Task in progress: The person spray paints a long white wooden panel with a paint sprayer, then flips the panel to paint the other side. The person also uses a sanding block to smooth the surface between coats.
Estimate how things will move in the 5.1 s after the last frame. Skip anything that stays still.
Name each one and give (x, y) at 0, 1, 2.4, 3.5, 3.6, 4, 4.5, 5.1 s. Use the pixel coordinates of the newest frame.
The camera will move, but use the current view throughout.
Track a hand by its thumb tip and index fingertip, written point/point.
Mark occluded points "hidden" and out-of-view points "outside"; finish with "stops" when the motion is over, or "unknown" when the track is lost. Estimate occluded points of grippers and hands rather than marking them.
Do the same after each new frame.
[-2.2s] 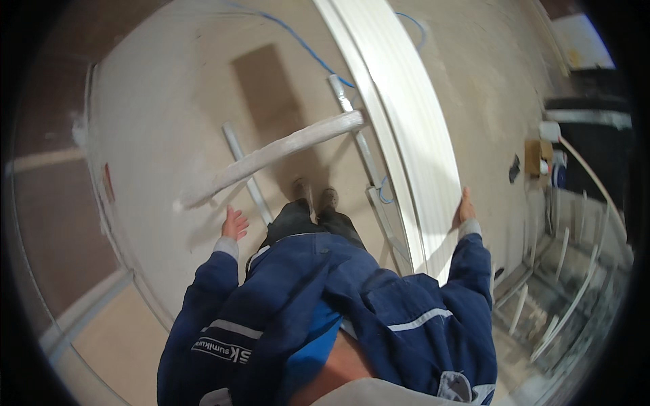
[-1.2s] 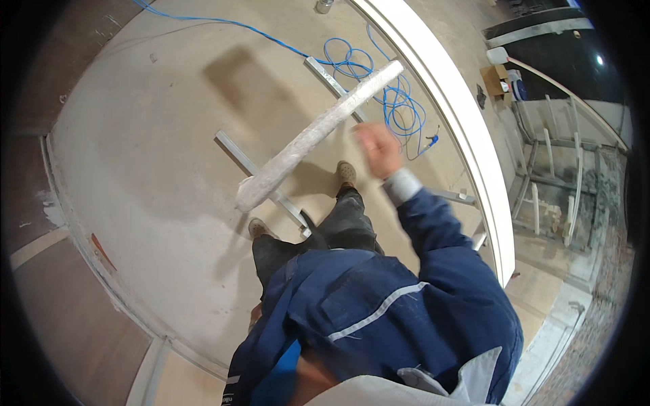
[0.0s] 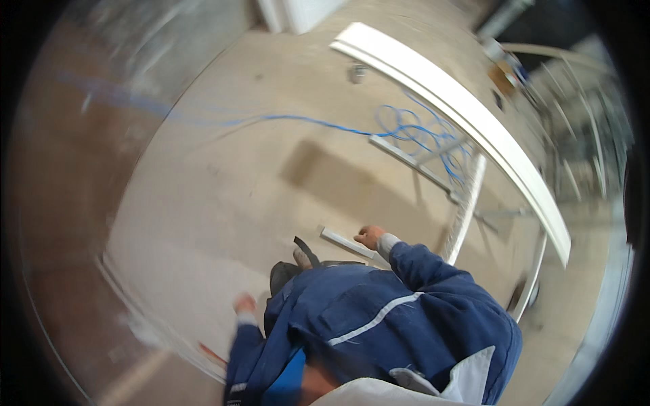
left hand: (252, 301)/(247, 296) (256, 32)/(251, 36) outside (455, 31)/(454, 34) (456, 32)/(456, 35) (449, 29)/(444, 29) (486, 50)/(483, 51) (521, 102)/(514, 105)
right hand: (355, 238)/(361, 237) (303, 4)/(300, 8) outside/(387, 4) (446, 59)/(444, 63) (456, 68)/(454, 72) (478, 87)/(478, 90) (467, 76)/(463, 76) (463, 82)/(460, 79)

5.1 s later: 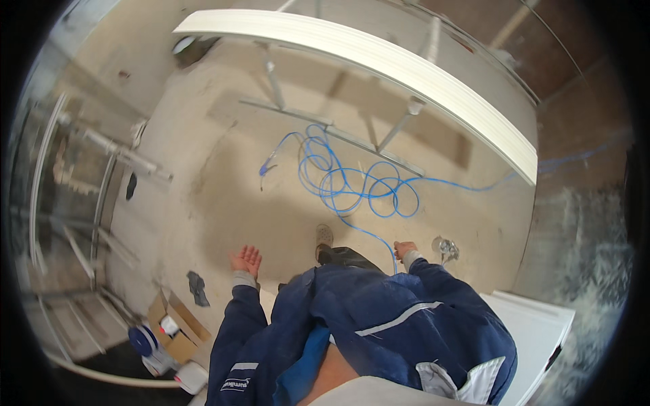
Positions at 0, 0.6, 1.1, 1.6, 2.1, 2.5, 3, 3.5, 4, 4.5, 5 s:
long white wooden panel: (391, 63) (391, 63) (351, 56) (359, 65) (360, 65) (359, 69) (331, 60) (327, 60) (331, 59) (330, 58) (286, 29)
left hand: (228, 249)/(246, 244) (233, 84)/(263, 85) (259, 54)/(279, 52) (268, 49)/(277, 48) (268, 44)/(276, 44) (265, 39)/(276, 42) (273, 38)/(287, 36) (271, 37)/(287, 36) (268, 42)/(290, 39) (266, 43)/(295, 39) (262, 92)/(261, 105)
right hand: (394, 243)/(394, 250) (402, 187)/(377, 192) (396, 121)/(385, 118) (365, 109)/(374, 105) (364, 100)/(371, 100) (366, 99)/(373, 99) (375, 114)/(381, 114) (380, 123)/(387, 124) (389, 116)/(396, 114) (407, 96)/(396, 92) (345, 135)/(345, 148)

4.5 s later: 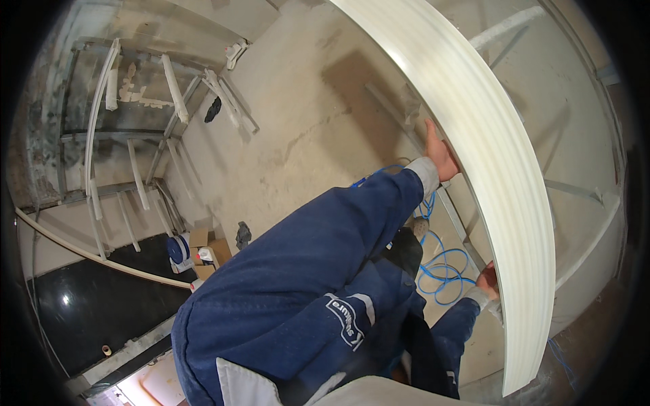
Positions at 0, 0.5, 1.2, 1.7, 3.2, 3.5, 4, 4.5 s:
long white wooden panel: (493, 162) (426, 43) stops
small squeeze bottle with red cap: (235, 51) (235, 51) (235, 51) (235, 51) (230, 54) (221, 72) (234, 53) hidden
brown and white sanding block: hidden hidden (236, 52) (236, 52) (235, 49) (232, 51) (267, 44) (245, 42)
left hand: (424, 117)/(469, 130) (381, 170)/(375, 172) (266, 196)/(276, 209) (230, 119)/(233, 125) (229, 49)/(225, 52) (220, 64)/(217, 68) (232, 48)/(230, 51) (241, 43)/(249, 46)
right hand: (509, 284)/(509, 267) (433, 265)/(425, 269) (381, 204)/(381, 209) (283, 86)/(286, 90) (238, 47)/(240, 48) (237, 49)/(239, 49) (272, 42)/(273, 41) (252, 40)/(246, 40)

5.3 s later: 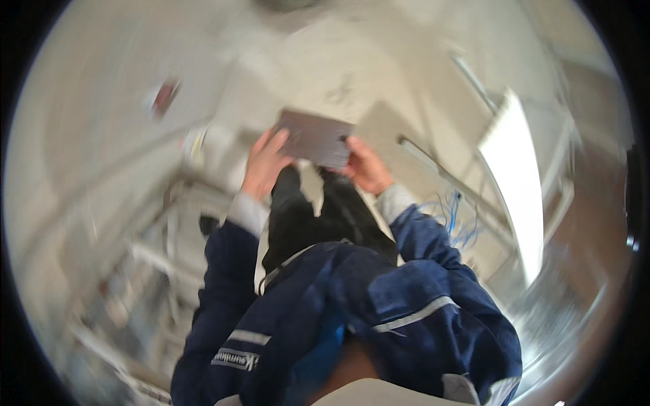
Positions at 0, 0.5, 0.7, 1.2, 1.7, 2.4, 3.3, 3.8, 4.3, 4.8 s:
long white wooden panel: (520, 188) (520, 188) (520, 188) (520, 188) (516, 208) (517, 207) (517, 204) (517, 203) (514, 202) (519, 213)
brown and white sanding block: (315, 139) (456, 231) (479, 247) (507, 260) (506, 260) (510, 262) (518, 253) (513, 242) stops
left hand: (279, 132)/(286, 126) (397, 151)/(393, 158) (438, 178)/(437, 156) (483, 199)/(490, 185) (496, 195)/(500, 192) (497, 195)/(500, 192) (501, 197)/(507, 196) (501, 197)/(505, 195) (495, 192)/(500, 190) (494, 195)/(499, 192)
right hand: (350, 141)/(338, 138) (437, 231)/(432, 223) (458, 252)/(454, 243) (488, 267)/(487, 258) (492, 262)/(488, 254) (494, 262)/(494, 253) (506, 243)/(507, 234) (510, 235)/(506, 224) (508, 250)/(506, 234) (518, 252)/(523, 244)

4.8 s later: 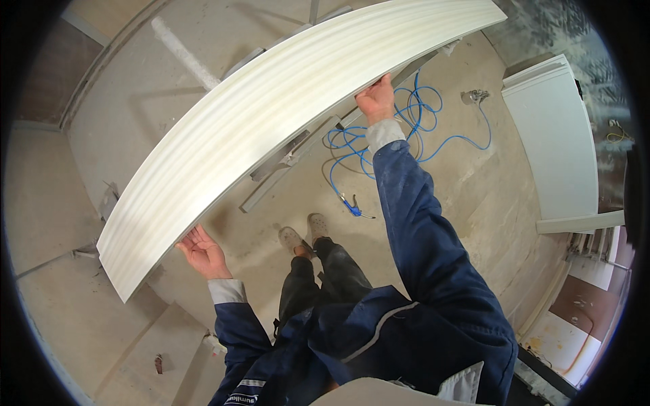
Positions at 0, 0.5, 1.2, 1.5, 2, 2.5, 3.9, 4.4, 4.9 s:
long white wooden panel: (295, 86) (272, 106) (282, 94) (291, 86) outside stops
left hand: (175, 245)/(178, 229) (175, 245)/(179, 228) (173, 247)/(177, 230) (173, 245)/(178, 229) (191, 240)/(193, 228) (324, 273)/(313, 274) (473, 159)/(463, 165) (481, 134)/(475, 134) (481, 102)/(477, 109)
right hand: (391, 72)/(373, 62) (390, 68)/(374, 59) (391, 71)/(366, 62) (398, 85)/(366, 77) (363, 257)/(361, 265) (433, 288)/(431, 292) (498, 114)/(499, 113) (484, 101)/(484, 99) (482, 111)/(482, 108)

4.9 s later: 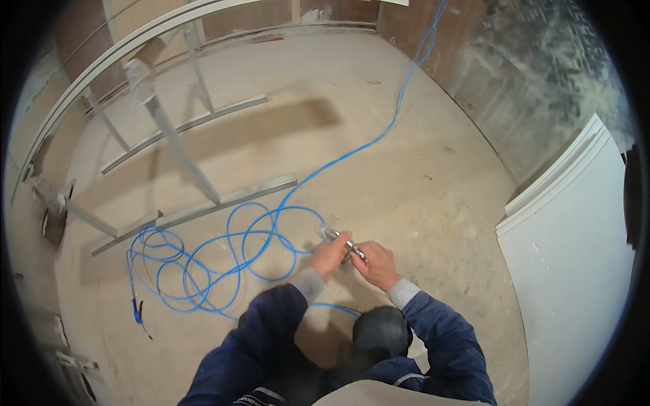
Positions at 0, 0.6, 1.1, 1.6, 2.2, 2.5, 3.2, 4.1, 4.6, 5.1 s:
metal paint spray gun: (343, 244) (303, 211) (371, 103) (441, 65) (417, 50) (414, 61) (406, 47) (249, 64) (319, 45) (342, 26)
blue air hose: (229, 266) (229, 266) (384, 254) (269, 241) (275, 317) (278, 333) (275, 324) (279, 346) (288, 366) outside
left hand: (348, 231)/(346, 252) (296, 210)/(290, 214) (395, 276)/(397, 273) (210, 270)/(210, 271) (253, 301)/(246, 306) (256, 299)/(249, 303) (249, 301)/(245, 306) (231, 329)/(228, 332) (230, 324)/(226, 327) (175, 381)/(171, 382)
right hand: (354, 258)/(357, 250) (298, 231)/(299, 215) (386, 95)/(382, 83) (458, 50)/(455, 44) (426, 38)/(424, 35) (436, 50)/(430, 44) (415, 35)/(415, 38) (241, 54)/(242, 54) (319, 37)/(321, 38) (326, 18)/(358, 6)

